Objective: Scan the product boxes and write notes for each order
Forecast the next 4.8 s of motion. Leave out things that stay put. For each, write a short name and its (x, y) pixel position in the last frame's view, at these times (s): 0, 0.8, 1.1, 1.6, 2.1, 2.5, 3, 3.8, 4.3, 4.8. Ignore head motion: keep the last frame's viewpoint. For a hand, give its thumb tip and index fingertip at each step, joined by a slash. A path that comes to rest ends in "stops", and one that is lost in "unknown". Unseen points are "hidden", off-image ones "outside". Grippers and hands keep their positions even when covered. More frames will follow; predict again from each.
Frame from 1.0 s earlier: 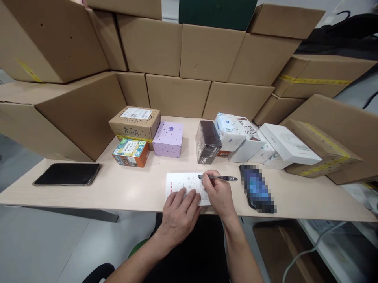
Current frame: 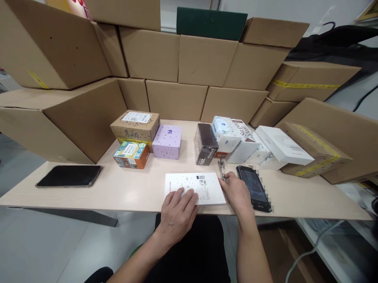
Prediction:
flat white box: (194, 188) (193, 185) (193, 186) (185, 183) (184, 181) (184, 180) (185, 180) (190, 184) (196, 186) (183, 194)
black handheld scanner: (253, 188) (249, 185) (247, 192) (205, 193) (205, 193) (205, 193) (205, 193) (212, 191) (253, 190) (253, 188)
left hand: (196, 203)/(197, 195) (194, 201)/(197, 192) (194, 201)/(196, 192) (189, 203)/(191, 186) (189, 202)/(191, 182) (189, 201)/(192, 181) (189, 200)/(191, 181) (190, 201)/(191, 182) (185, 202)/(186, 181) (153, 215)/(166, 187)
right hand: (218, 177)/(223, 180) (242, 191)/(262, 185) (238, 201)/(260, 192) (198, 206)/(214, 192) (198, 206)/(214, 192) (198, 206)/(215, 191) (198, 205)/(215, 190) (204, 206)/(228, 191) (245, 197)/(268, 190) (244, 195)/(266, 187)

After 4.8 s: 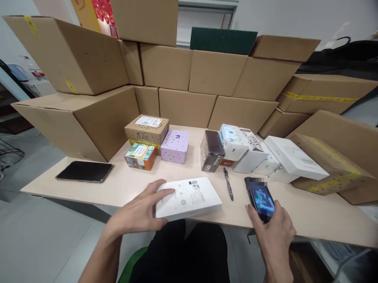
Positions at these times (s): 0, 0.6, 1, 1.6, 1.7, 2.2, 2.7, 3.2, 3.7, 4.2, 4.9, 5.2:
flat white box: (188, 198) (180, 136) (178, 140) stops
black pen: (228, 184) (228, 184) (228, 184) (228, 184) (228, 184) (228, 184) (228, 184) (228, 184) (228, 184) (228, 184) (227, 179) (249, 187)
dark brown snack box: (212, 150) (212, 150) (214, 143) (195, 183) (194, 184) (194, 188) (195, 185) (196, 187) (202, 190) (196, 190) stops
left hand: (158, 216)/(172, 189) (188, 149)/(175, 138) (231, 162)/(218, 146) (177, 189)/(176, 170) (174, 193)/(169, 173) (173, 178)/(174, 172) (167, 179)/(171, 169) (172, 189)/(172, 169) (182, 198)/(181, 177) (178, 184)/(174, 173) (184, 190)/(186, 184) (207, 204)/(201, 186)
right hand: (250, 205)/(275, 200) (268, 218)/(280, 209) (229, 206)/(226, 200) (224, 197)/(226, 187) (217, 196)/(218, 184) (219, 201)/(218, 189) (209, 208)/(218, 185) (213, 208)/(219, 187) (217, 197)/(226, 178) (220, 196)/(218, 183) (226, 185)/(229, 191) (235, 178)/(234, 182)

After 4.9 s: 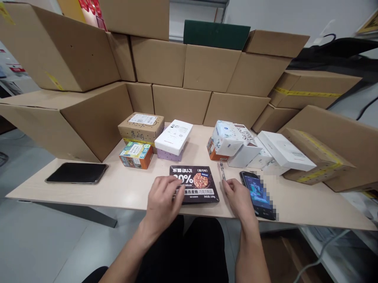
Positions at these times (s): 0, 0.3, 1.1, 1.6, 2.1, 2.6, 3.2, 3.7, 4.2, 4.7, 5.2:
black pen: (223, 175) (245, 180) (215, 167) (213, 167) (229, 171) (219, 175) (219, 180) stops
black handheld scanner: (258, 195) (258, 195) (258, 195) (258, 195) (258, 195) (258, 195) (254, 191) (245, 190) (205, 184) stops
left hand: (182, 187)/(184, 181) (204, 199)/(199, 182) (205, 203)/(196, 180) (204, 203)/(196, 180) (205, 202)/(196, 181) (207, 198)/(196, 179) (206, 197)/(197, 178) (200, 197)/(195, 182) (194, 196)/(191, 175) stops
right hand: (223, 180)/(225, 186) (231, 173)/(230, 177) (201, 165)/(199, 171) (200, 166)/(199, 171) (225, 164)/(218, 165) (214, 178)/(220, 183) (245, 197)/(268, 193) (239, 201)/(259, 191) (201, 198)/(220, 181) stops

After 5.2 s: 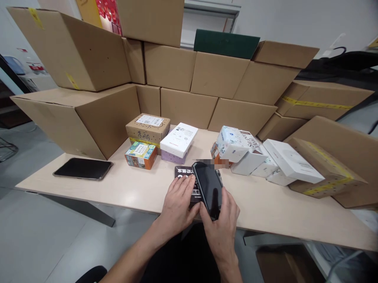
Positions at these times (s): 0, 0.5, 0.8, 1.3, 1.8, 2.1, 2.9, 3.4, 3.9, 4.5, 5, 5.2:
black handheld scanner: (209, 189) (208, 189) (209, 189) (254, 198) (268, 202) (272, 206) stops
dark brown snack box: (191, 183) (191, 183) (192, 183) (198, 184) (197, 185) (196, 186) (174, 181) (173, 166) (173, 159) stops
white and blue tissue pack: (233, 145) (233, 145) (233, 145) (233, 145) (233, 145) (233, 145) (233, 145) (233, 145) (233, 142) (229, 158) (211, 190) (205, 195)
left hand: (196, 201)/(196, 177) (196, 201)/(196, 177) (197, 201)/(197, 177) (200, 202)/(199, 182) (200, 203)/(198, 185) (187, 208)/(186, 174) (163, 194)/(156, 166) (152, 158)/(147, 149) (172, 182)/(174, 175) (183, 182)/(185, 174) (187, 185)/(189, 175) (180, 181)/(185, 174)
right hand: (203, 203)/(224, 186) (202, 203)/(223, 187) (202, 203)/(224, 187) (245, 206)/(270, 199) (258, 206)/(281, 204) (237, 207)/(239, 198) (194, 206)/(196, 190) (188, 184)/(194, 164) (225, 153)/(242, 143) (231, 164)/(242, 157) (211, 209)/(233, 193) (218, 214)/(229, 192)

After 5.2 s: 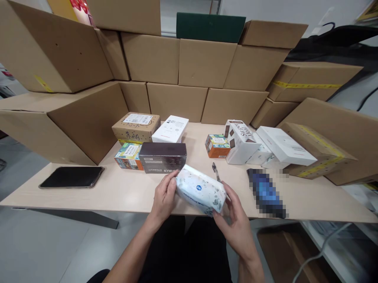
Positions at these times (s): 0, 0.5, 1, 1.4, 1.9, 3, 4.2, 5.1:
black pen: (216, 172) (216, 172) (216, 172) (216, 172) (216, 172) (221, 179) (270, 190) (229, 180)
left hand: (174, 179)/(179, 171) (175, 192)/(177, 183) (178, 189)/(178, 175) (178, 195)/(178, 187) (180, 193)/(179, 180) (191, 202)/(190, 185) (191, 203)/(190, 185) (191, 199)/(188, 182)
right hand: (214, 208)/(224, 184) (222, 202)/(222, 196) (224, 199)/(231, 193) (221, 195)/(221, 187) (220, 180)/(221, 185) (205, 176)/(203, 180) (245, 176)/(240, 177) (251, 188)/(277, 186)

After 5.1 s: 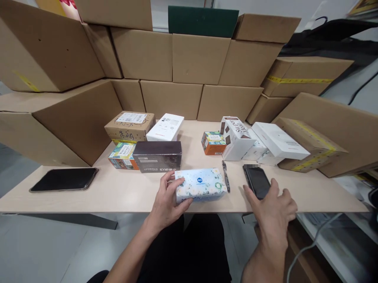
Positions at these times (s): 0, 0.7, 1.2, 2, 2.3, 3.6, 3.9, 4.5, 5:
black handheld scanner: (258, 182) (227, 192) (201, 189) (201, 190) (201, 190) (257, 185) (255, 185) (258, 188) (258, 188)
white and blue tissue pack: (200, 184) (198, 186) (183, 188) (183, 187) (183, 187) (200, 186) (200, 189) (204, 160) (186, 137)
right hand: (246, 184)/(271, 180) (218, 209)/(244, 190) (192, 204)/(212, 187) (192, 203)/(212, 185) (192, 203)/(212, 186) (248, 190)/(266, 183) (240, 192)/(253, 177) (210, 164)/(218, 152) (200, 145)/(203, 139)

